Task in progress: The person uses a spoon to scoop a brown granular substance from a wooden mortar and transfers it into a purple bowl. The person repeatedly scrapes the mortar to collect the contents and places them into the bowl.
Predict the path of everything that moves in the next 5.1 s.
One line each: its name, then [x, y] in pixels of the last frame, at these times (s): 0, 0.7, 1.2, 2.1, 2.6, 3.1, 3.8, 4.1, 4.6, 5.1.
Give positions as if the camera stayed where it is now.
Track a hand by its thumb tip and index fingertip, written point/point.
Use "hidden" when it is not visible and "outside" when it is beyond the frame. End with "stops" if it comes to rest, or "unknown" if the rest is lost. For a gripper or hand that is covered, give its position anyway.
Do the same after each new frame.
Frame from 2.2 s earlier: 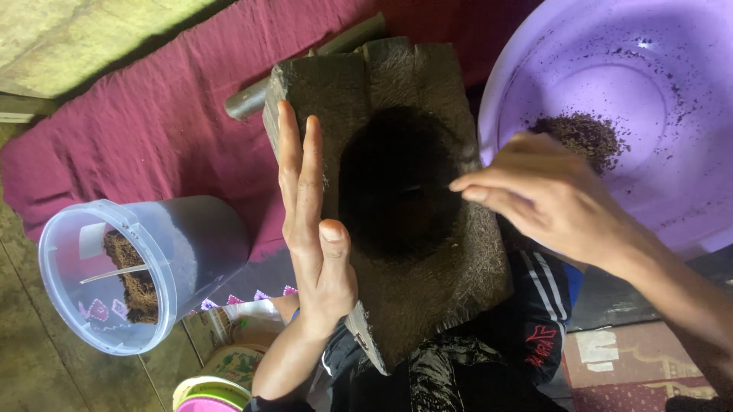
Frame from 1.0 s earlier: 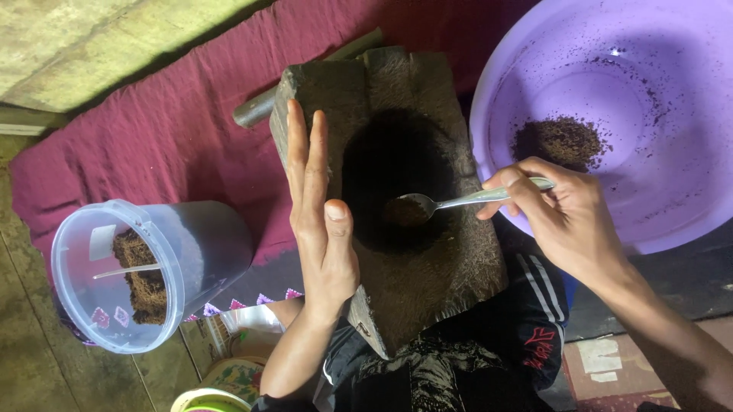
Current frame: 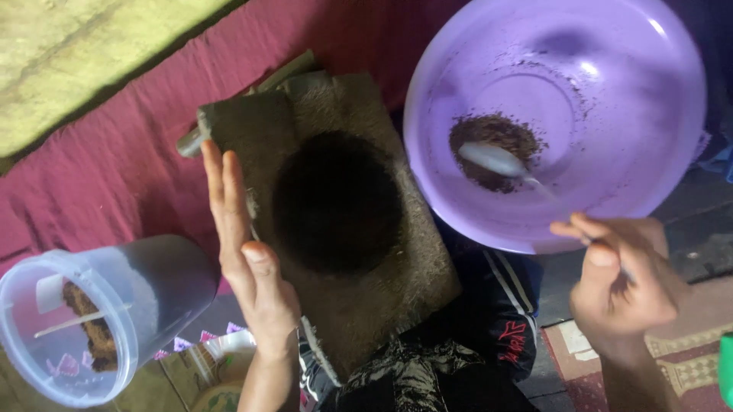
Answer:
metal spoon: [544, 191] [400, 251] [380, 223] [405, 228] [434, 235] [403, 232] hidden hidden hidden [391, 198]
wooden mortar: [332, 220] [310, 207] [307, 197] [303, 219] [308, 208] [304, 206] [299, 215] [296, 216] [289, 222] [288, 223]
right hand: [601, 246]/[585, 220] [426, 268]/[417, 253] [399, 240]/[395, 233] [433, 249]/[433, 242] [467, 227]/[474, 235] [423, 204]/[428, 210] [371, 202]/[394, 214] [374, 196]/[397, 215] [374, 190]/[395, 207] [403, 184]/[429, 190]

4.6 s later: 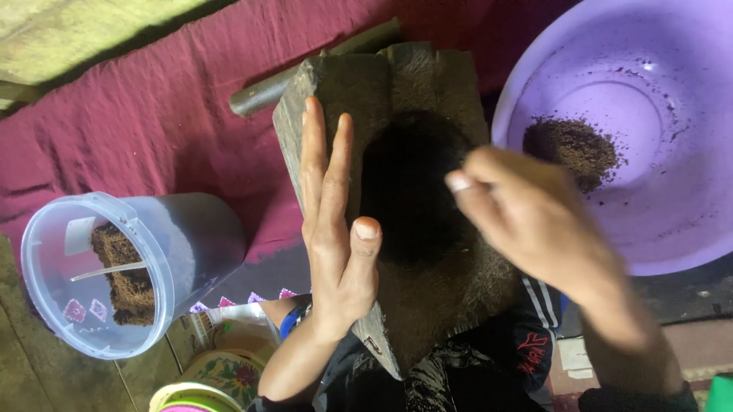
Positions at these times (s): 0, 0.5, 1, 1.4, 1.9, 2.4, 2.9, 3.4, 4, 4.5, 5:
metal spoon: hidden [482, 192] [485, 179] [458, 195] [458, 221] [607, 206] [659, 197] [432, 192] [451, 193] [456, 188] [455, 222]
wooden mortar: [407, 204] [405, 205] [411, 194] [433, 193] [437, 213] [438, 213] [444, 207] [442, 197] [434, 186] [440, 175] [440, 169]
left hand: [368, 226]/[343, 122] [368, 229]/[346, 122] [369, 225]/[345, 119] [379, 223]/[352, 116] [381, 229]/[353, 120] [398, 213]/[341, 120] [403, 209]/[342, 118] [382, 219]/[347, 119] [380, 216]/[346, 114] [379, 211]/[343, 114] [377, 211]/[343, 113]
right hand: [460, 181]/[477, 202] [506, 180]/[525, 190] [501, 202]/[502, 179] [477, 206]/[466, 198] [499, 211]/[477, 209] [698, 214]/[672, 215] [720, 261]/[686, 240] [449, 215]/[442, 194] [476, 213]/[466, 188] [483, 211]/[470, 184] [499, 254]/[476, 235]

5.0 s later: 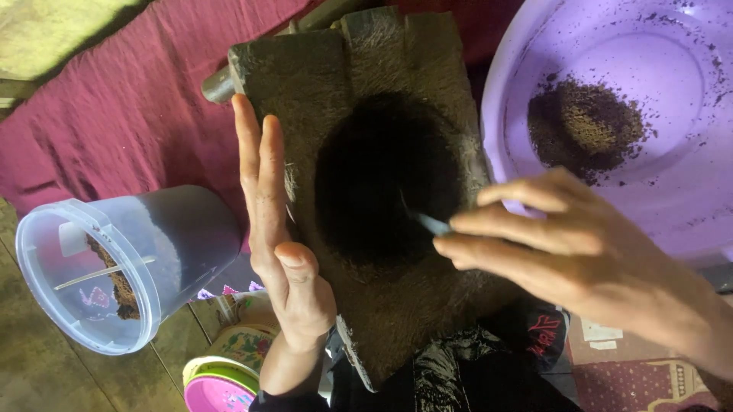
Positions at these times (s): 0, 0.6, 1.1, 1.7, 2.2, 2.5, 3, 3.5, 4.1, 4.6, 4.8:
metal spoon: [433, 224] [407, 153] [439, 177] [428, 166] [450, 208] [457, 220] outside [495, 212] [440, 225] [431, 177] [442, 191]
wooden mortar: [378, 189] [368, 202] [360, 224] [362, 222] [358, 228] [358, 239] [365, 235] [367, 236] [360, 224] [368, 211] [368, 212]
left hand: [284, 257]/[264, 124] [292, 259]/[274, 122] [286, 270]/[272, 134] [290, 269]/[275, 133] [287, 269]/[273, 133] [284, 273]/[268, 134] [323, 246]/[257, 137] [293, 259]/[262, 134] stops
right hand: [484, 258]/[453, 241] [438, 176]/[420, 152] [478, 182]/[450, 171] [456, 172]/[443, 160] [485, 210]/[467, 198] [500, 215]/[477, 206] outside [534, 241]/[521, 226] [465, 222]/[453, 224] [459, 192]/[443, 174] [469, 196]/[447, 181]

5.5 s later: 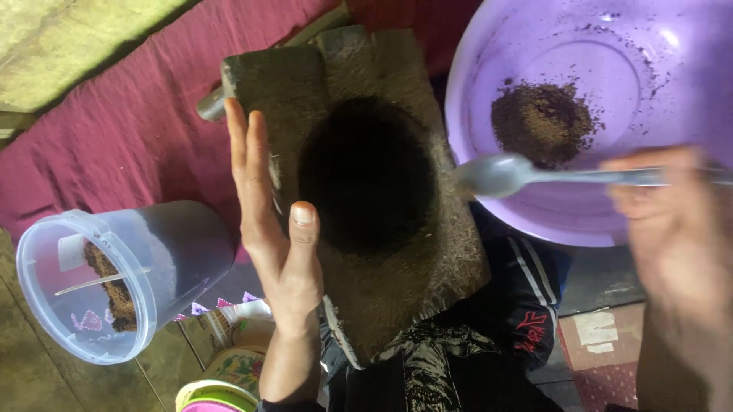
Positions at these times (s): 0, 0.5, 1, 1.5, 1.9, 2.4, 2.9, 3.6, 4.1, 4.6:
metal spoon: [578, 176] [595, 173] [420, 172] [391, 186] [411, 173] [437, 166] [425, 211] [654, 149] [531, 176] [423, 192]
wooden mortar: [360, 189] [367, 191] [358, 182] [354, 173] [359, 174] [357, 175] [362, 177] [360, 179] [367, 180] [368, 169]
left hand: [303, 206]/[253, 118] [309, 204]/[250, 118] [296, 209]/[258, 116] [292, 209]/[259, 116] [287, 211]/[258, 118] [288, 212]/[260, 116] [289, 213]/[261, 115] [307, 202]/[255, 118] [301, 192]/[255, 114] [294, 188]/[257, 115]
right hand: [685, 166]/[648, 182] [645, 232]/[636, 202] [431, 191]/[424, 169] [411, 208]/[395, 184] [439, 188]/[423, 170] [462, 181]/[444, 164] [456, 208]/[438, 204] [700, 221]/[722, 229] [600, 218]/[567, 200] [442, 193]/[428, 186]

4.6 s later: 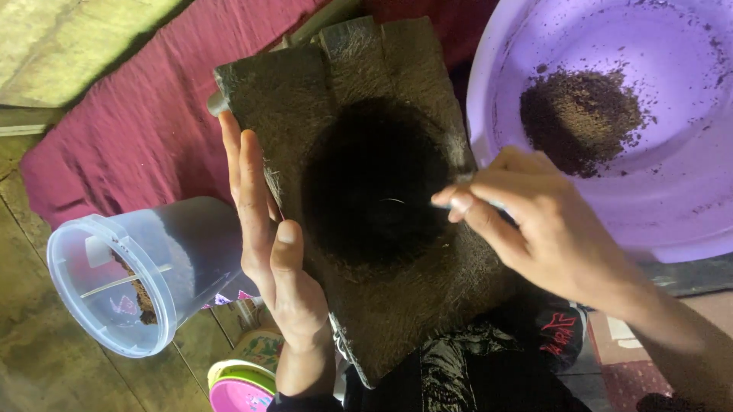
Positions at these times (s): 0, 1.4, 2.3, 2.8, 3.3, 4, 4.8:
metal spoon: [435, 205] [441, 192] [437, 244] [450, 240] [649, 158] [441, 203] [426, 200]
wooden mortar: [369, 195] [369, 196] [380, 211] [381, 202] [370, 207] [375, 214] [379, 205]
left hand: [285, 221]/[247, 138] [284, 219]/[248, 139] [303, 275]/[273, 157] [317, 333]/[280, 228] [310, 331]/[277, 237] [253, 219]/[215, 111] [280, 136]/[231, 81]
right hand: [456, 207]/[441, 197] [472, 210]/[462, 189] [460, 244]/[446, 240] [513, 244]/[484, 245] [702, 239]/[684, 214] [467, 215]/[458, 205] [450, 208]/[442, 202]

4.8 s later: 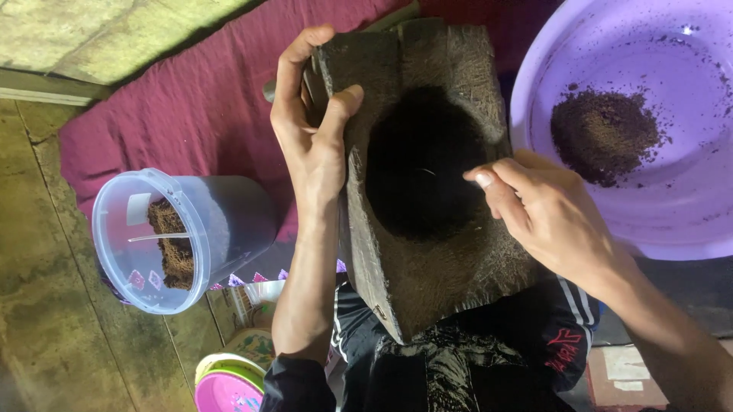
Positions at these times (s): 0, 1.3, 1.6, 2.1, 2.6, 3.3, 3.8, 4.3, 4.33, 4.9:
metal spoon: [463, 177] [480, 189] [417, 183] [369, 205] [336, 154] [324, 181] [328, 181] [351, 179] [348, 185] [350, 197]
wooden mortar: [419, 177] [329, 197] [346, 184] stops
left hand: [353, 94]/[327, 38] [190, 219]/[167, 161] [249, 252]/[210, 205] [253, 251]/[245, 193] [268, 248]/[247, 192] [252, 247]/[225, 194] [307, 353]/[322, 299] [326, 331]/[318, 295] [326, 332]/[318, 296] [312, 294]/[315, 302]
right hand: [485, 184]/[476, 182] [542, 175]/[526, 192] [449, 171]/[446, 173] [372, 200]/[390, 200] [353, 170]/[352, 159] [347, 214]/[332, 196] [353, 214]/[331, 195] [373, 211]/[356, 193] [370, 215]/[353, 196] [370, 234]/[346, 212]

